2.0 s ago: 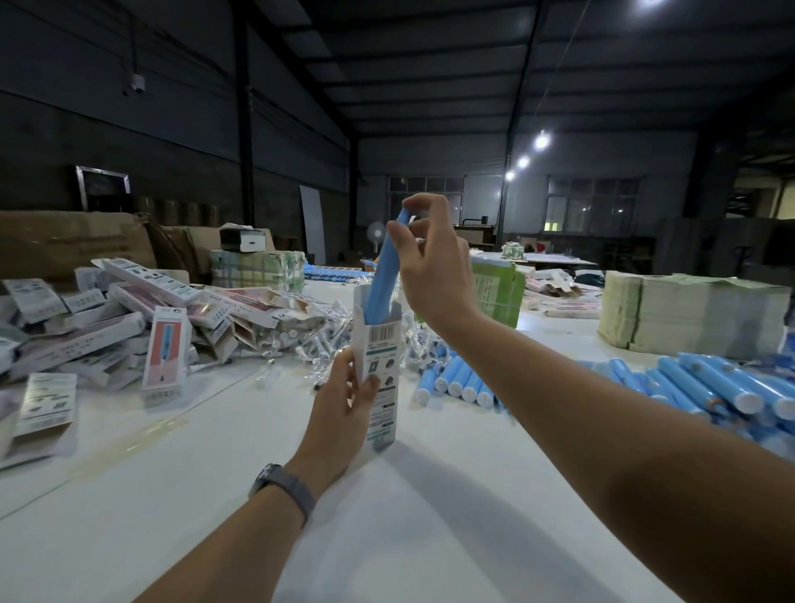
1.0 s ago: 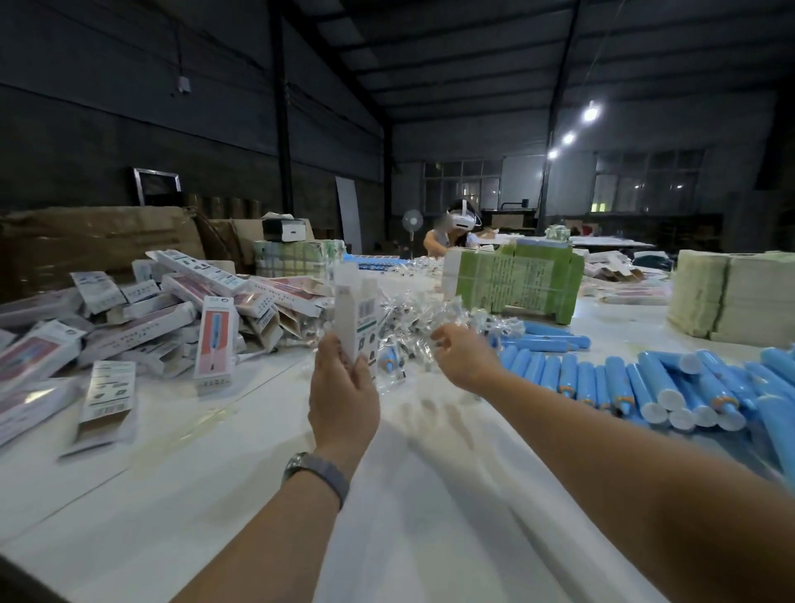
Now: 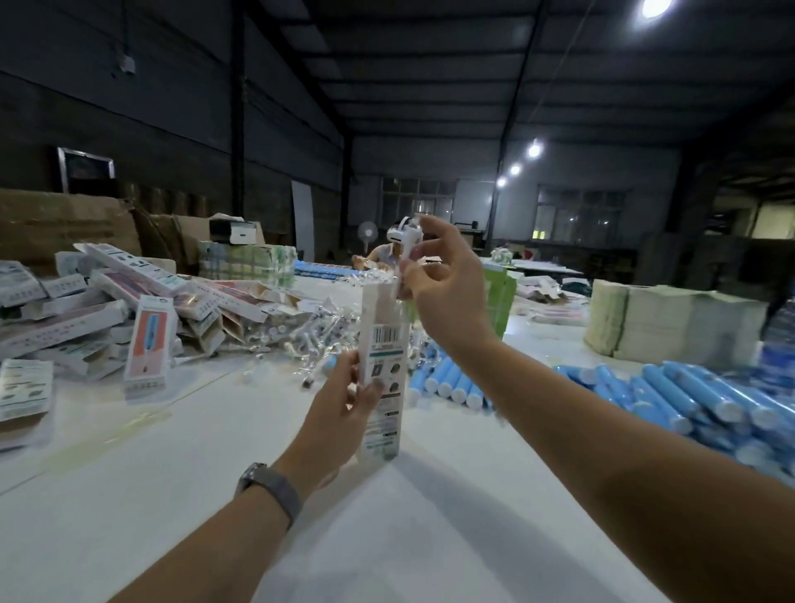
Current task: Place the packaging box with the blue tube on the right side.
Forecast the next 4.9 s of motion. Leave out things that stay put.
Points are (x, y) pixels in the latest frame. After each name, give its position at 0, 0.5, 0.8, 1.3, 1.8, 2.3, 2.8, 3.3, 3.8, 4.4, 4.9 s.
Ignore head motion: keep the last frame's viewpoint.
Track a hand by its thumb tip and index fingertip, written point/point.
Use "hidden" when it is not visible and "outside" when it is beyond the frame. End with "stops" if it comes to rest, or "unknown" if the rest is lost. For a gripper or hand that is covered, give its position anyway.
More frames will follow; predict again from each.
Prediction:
left hand: (381, 380)/(383, 357) (383, 378)/(386, 354) (380, 375)/(386, 356) (379, 381)/(373, 341) (376, 358)/(372, 307) (371, 359)/(389, 323) (379, 348)/(388, 321) (370, 340)/(374, 318) (376, 345)/(386, 317) (379, 345)/(387, 318) (383, 350)/(380, 311)
right hand: (408, 264)/(414, 218) (382, 300)/(382, 301) (379, 313)/(378, 328) (380, 315)/(387, 299) (383, 315)/(400, 296) (388, 320)/(394, 293) (388, 325)/(385, 326) (364, 324)/(389, 291) (395, 307)/(397, 288) (404, 317)/(398, 285) (406, 329)/(388, 319)

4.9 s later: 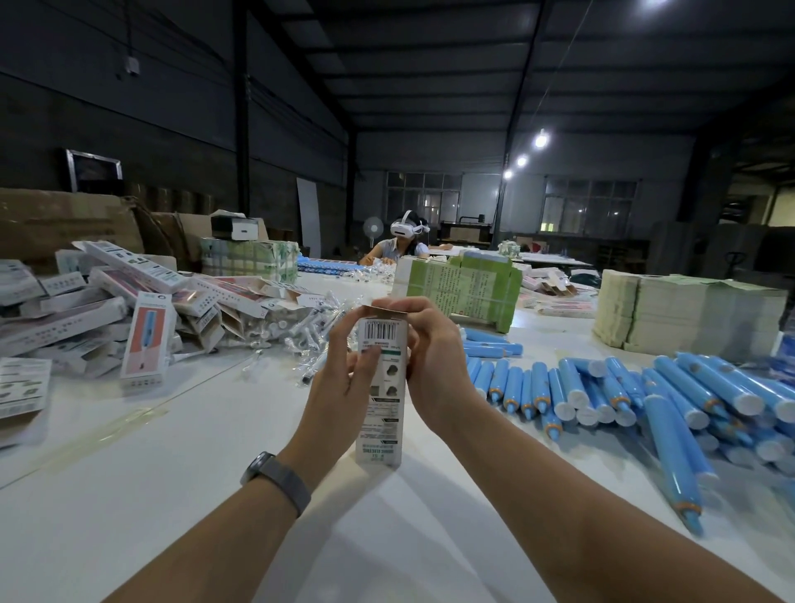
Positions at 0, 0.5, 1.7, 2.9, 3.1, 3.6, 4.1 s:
right hand: (400, 323)/(381, 312) (388, 331)/(390, 330) (368, 322)/(364, 321) (380, 311)/(368, 313) (376, 304)/(371, 310) (375, 301)/(373, 311) (369, 299)/(373, 309)

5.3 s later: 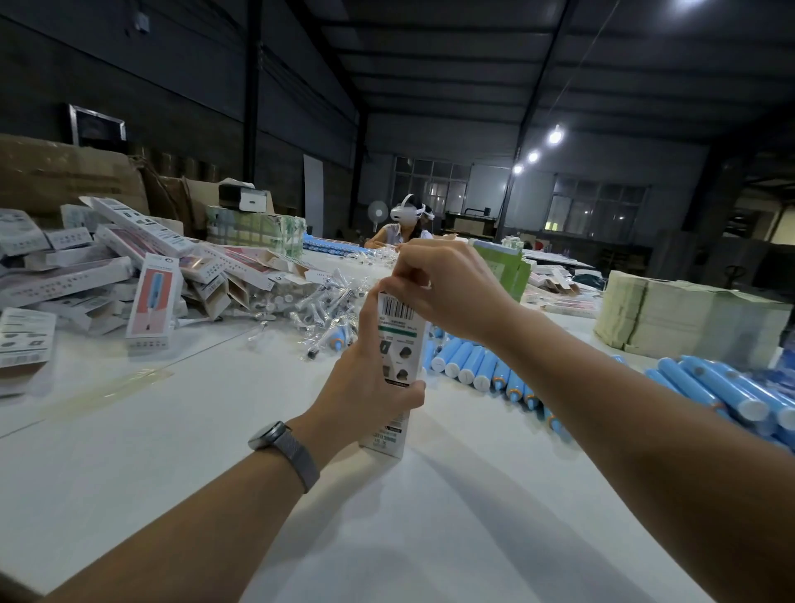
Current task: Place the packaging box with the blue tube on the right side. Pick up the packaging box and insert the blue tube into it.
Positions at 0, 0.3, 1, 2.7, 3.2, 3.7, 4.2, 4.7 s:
white and pink packaging box: (397, 370) (399, 371) (389, 368) (449, 378) outside outside hidden hidden
left hand: (419, 382)/(382, 283) (419, 383)/(377, 283) (425, 378)/(368, 271) (389, 340)/(399, 310) unknown
right hand: (380, 279)/(397, 286) (382, 280)/(395, 297) (405, 291)/(393, 292) (417, 337)/(467, 260) unknown

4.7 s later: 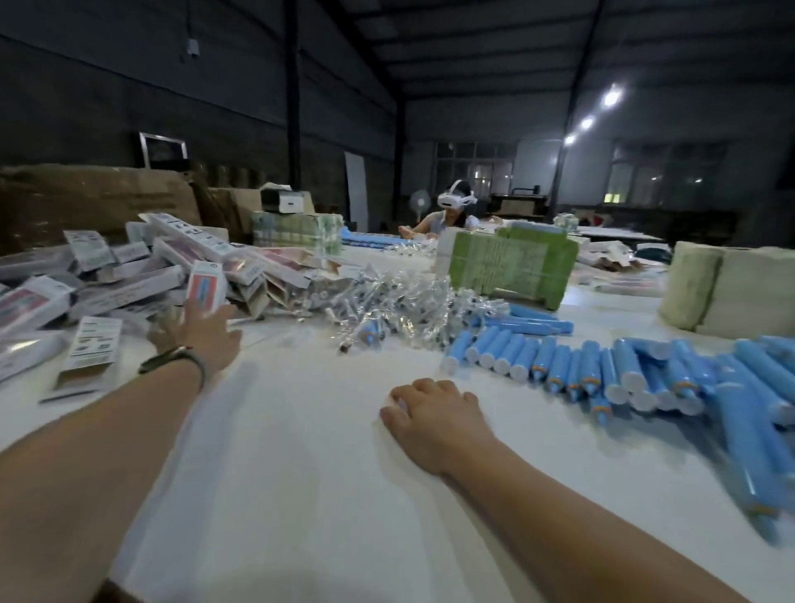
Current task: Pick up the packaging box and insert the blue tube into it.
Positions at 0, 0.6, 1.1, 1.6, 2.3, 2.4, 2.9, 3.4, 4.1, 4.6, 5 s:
white and pink packaging box: (205, 293) (369, 258) (436, 317) (379, 330) (401, 332) (400, 332) (402, 333) (407, 334) (339, 302) (293, 303) (323, 300)
blue tube: (457, 351) (457, 351) (457, 351) (457, 351) (464, 308) (466, 301) (472, 263) (453, 206) hidden hidden hidden
left hand: (232, 331)/(229, 314) (355, 305)/(355, 305) (426, 347)/(422, 333) (387, 337)/(373, 337) (401, 334)/(410, 329) (397, 329)/(411, 330) (404, 334)/(403, 343) (413, 339)/(406, 348) (357, 315)/(348, 323) (316, 314)/(310, 320) (346, 313)/(337, 329)
right hand: (388, 404)/(394, 394) (392, 384)/(414, 350) (430, 361)/(449, 333) (437, 388)/(438, 356) (453, 354)/(453, 350) (459, 351)/(458, 345) (455, 273)/(465, 270) (432, 217)/(457, 185) (415, 265)/(409, 261) (357, 350)/(357, 344) (392, 279)/(389, 279)

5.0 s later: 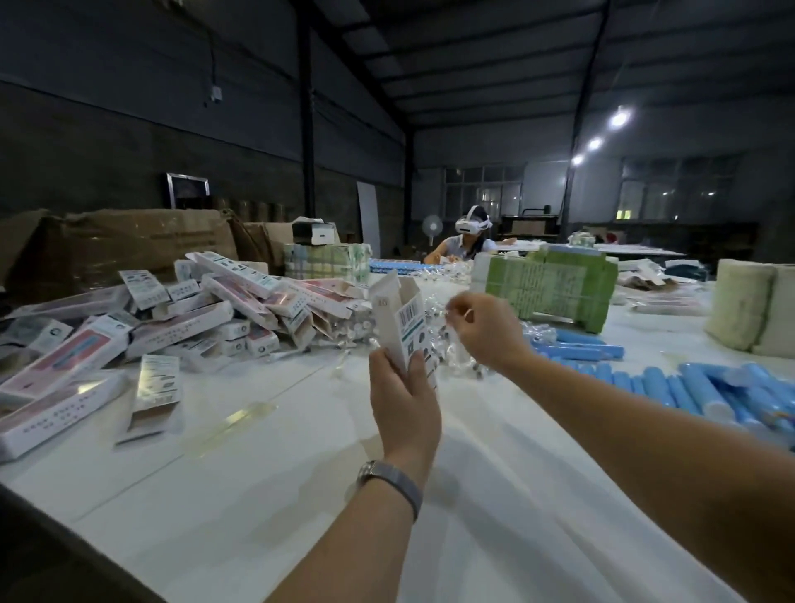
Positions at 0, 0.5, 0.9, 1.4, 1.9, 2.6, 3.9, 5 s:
white and pink packaging box: (405, 338) (456, 347) (465, 353) (467, 365) (478, 377) (490, 385) (484, 390) (487, 401)
plastic-wrapped white brush head: (452, 333) (488, 266) (491, 278) hidden hidden hidden hidden hidden
left hand: (412, 349)/(406, 365) (457, 366)/(442, 376) (463, 368)/(447, 376) (470, 366)/(461, 375) (471, 355)/(469, 345) (478, 348)/(474, 304) (471, 345)/(479, 316) (471, 345)/(478, 315)
right hand: (450, 311)/(446, 311) (499, 236)/(499, 232) (496, 258)/(490, 252) (475, 319)/(470, 317) (468, 328)/(462, 308) (489, 343)/(515, 293) (481, 312)/(495, 325) (487, 330)/(482, 325)

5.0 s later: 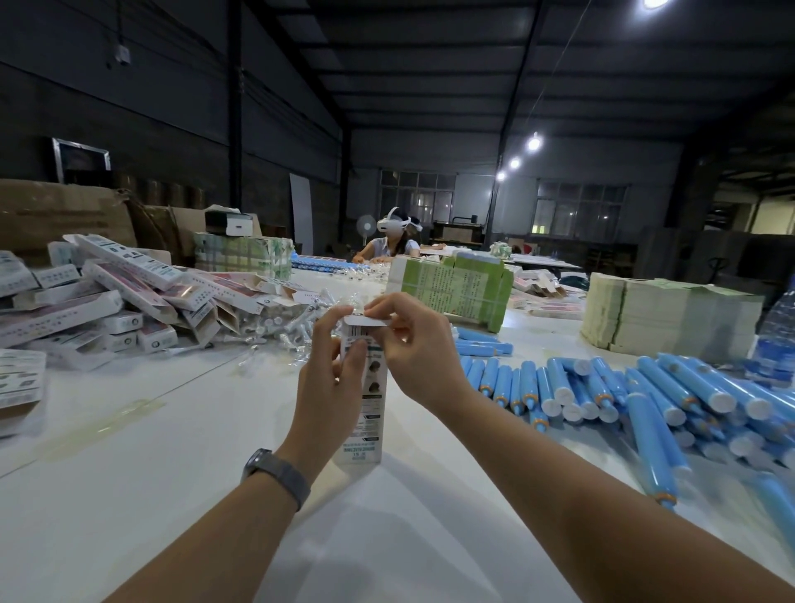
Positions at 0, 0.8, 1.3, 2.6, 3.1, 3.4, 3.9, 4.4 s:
left hand: (357, 338)/(360, 310) (349, 314)/(362, 319) (351, 317)/(360, 323) (351, 320)/(356, 307) stops
right hand: (372, 324)/(366, 320) (360, 319)/(361, 321) (368, 316)/(365, 316) (361, 302)/(357, 313) (377, 289)/(350, 312) (375, 302)/(348, 314) (379, 314)/(352, 313) (371, 314)/(353, 316)

